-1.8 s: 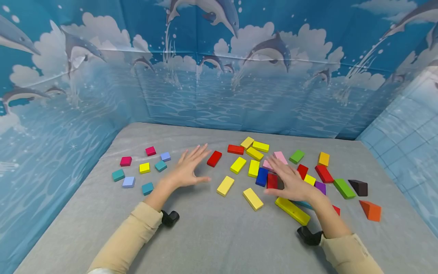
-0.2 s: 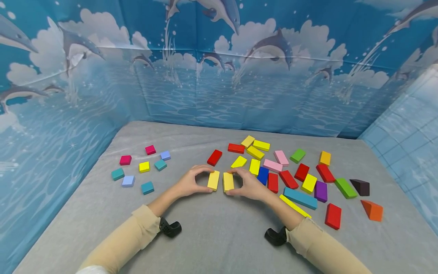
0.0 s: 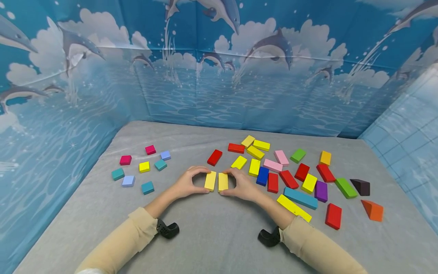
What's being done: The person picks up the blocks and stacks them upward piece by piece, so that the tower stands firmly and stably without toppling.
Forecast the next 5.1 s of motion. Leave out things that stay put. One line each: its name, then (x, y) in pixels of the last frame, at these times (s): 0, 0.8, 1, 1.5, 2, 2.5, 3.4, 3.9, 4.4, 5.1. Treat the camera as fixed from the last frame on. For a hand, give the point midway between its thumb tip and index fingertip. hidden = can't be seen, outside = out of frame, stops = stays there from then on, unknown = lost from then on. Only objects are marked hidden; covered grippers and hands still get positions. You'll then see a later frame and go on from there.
red block: (215, 158) (215, 158) (215, 158) (215, 158) (215, 159) (225, 164) (228, 185) stops
yellow block: (239, 163) (239, 163) (239, 163) (239, 163) (238, 164) (244, 169) (239, 186) stops
left hand: (217, 182) (216, 182) (215, 173) (221, 158) (223, 159) (232, 166) (235, 186) (235, 187) (235, 187) (225, 181)
right hand: (228, 182) (224, 181) (230, 172) (245, 164) (245, 165) (252, 169) (247, 188) (244, 188) (245, 189) (259, 166)

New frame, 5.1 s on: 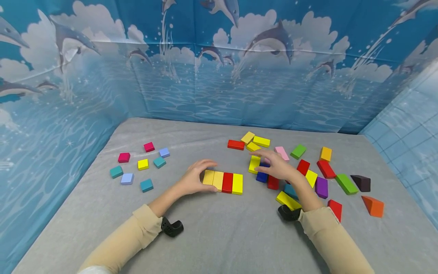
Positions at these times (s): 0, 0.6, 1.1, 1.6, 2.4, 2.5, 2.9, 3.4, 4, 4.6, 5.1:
yellow block: (255, 164) (254, 164) (244, 159) (218, 163) (215, 167) stops
red block: (236, 145) (236, 145) (236, 145) (236, 145) (236, 145) (236, 145) (236, 145) (235, 145) (235, 162) (233, 168) (233, 169)
left hand: (225, 178) (212, 185) stops
right hand: (259, 163) (262, 159) (254, 159) (230, 165) (228, 167) (228, 167) (241, 146) (245, 147) (245, 163) (243, 168) (246, 162)

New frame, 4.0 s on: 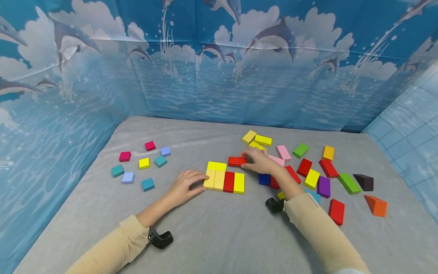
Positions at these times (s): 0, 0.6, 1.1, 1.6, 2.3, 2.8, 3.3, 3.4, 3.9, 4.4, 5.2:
yellow block: (257, 146) (257, 146) (257, 146) (256, 147) (232, 166) (214, 194) stops
right hand: (247, 162) (245, 168) (247, 161) (265, 149) (242, 167) (224, 196) (221, 197) (221, 197) (223, 196) (232, 170) (273, 141)

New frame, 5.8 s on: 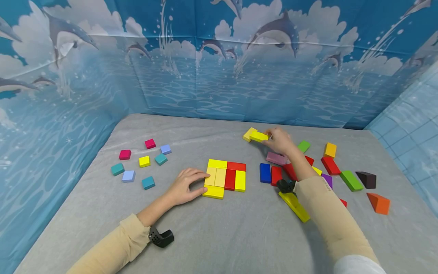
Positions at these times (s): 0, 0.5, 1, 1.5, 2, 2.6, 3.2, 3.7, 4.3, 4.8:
yellow block: (259, 137) (239, 178) (234, 194) stops
pale yellow block: (248, 134) (248, 134) (248, 134) (248, 134) (248, 134) (249, 134) (244, 134) (216, 170) (215, 177) (215, 176)
right hand: (270, 139) (251, 179) (246, 195) (245, 197) (254, 144) (256, 136) (251, 136) (224, 171) (223, 179) (247, 166)

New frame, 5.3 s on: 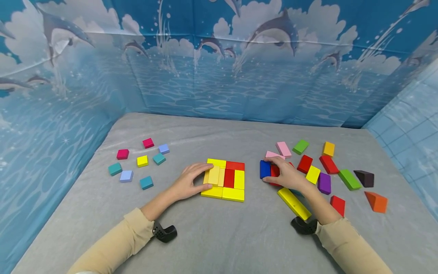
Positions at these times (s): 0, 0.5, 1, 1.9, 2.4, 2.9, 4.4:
dark blue block: (265, 169) (244, 175) (235, 178) (236, 182) stops
long yellow plank: (294, 204) (294, 204) (294, 204) (294, 204) (294, 204) (289, 198) (225, 171)
right hand: (271, 170) (249, 175) (240, 178) (279, 175) (301, 207) (299, 201) (240, 172)

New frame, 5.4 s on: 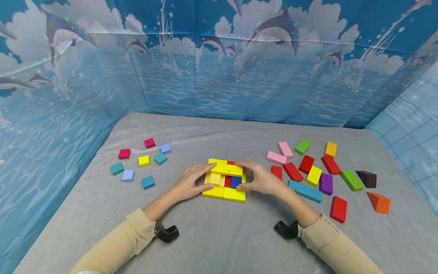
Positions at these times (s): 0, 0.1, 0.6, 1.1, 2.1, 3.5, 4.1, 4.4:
long teal plank: (305, 191) (305, 191) (305, 191) (304, 191) (230, 180) stops
right hand: (242, 176) (244, 175) (302, 183) (319, 197) (246, 183) (241, 177) (268, 171) (282, 176)

